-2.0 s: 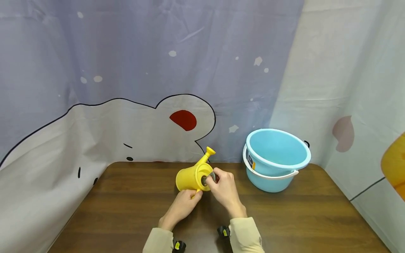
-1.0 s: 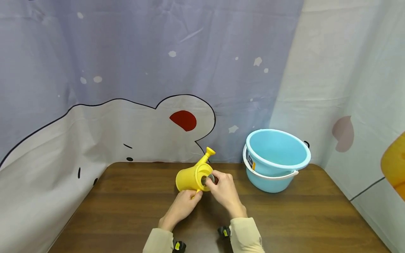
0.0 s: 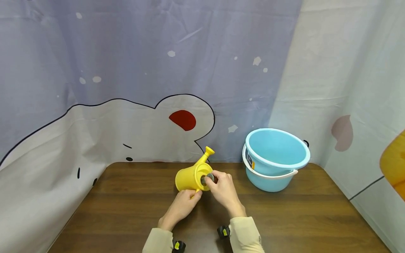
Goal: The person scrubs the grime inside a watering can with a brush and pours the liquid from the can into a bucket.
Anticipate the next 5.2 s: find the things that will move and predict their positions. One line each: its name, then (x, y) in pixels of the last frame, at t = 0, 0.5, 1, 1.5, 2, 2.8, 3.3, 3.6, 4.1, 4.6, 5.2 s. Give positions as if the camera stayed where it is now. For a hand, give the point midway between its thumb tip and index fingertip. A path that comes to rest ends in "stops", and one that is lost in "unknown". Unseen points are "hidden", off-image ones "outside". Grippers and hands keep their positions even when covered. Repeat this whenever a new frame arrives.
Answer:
right hand: (208, 179) (213, 178) (215, 178) (212, 179) (216, 177) (206, 182) (210, 177) (208, 176) (205, 179) (210, 177) (205, 180)

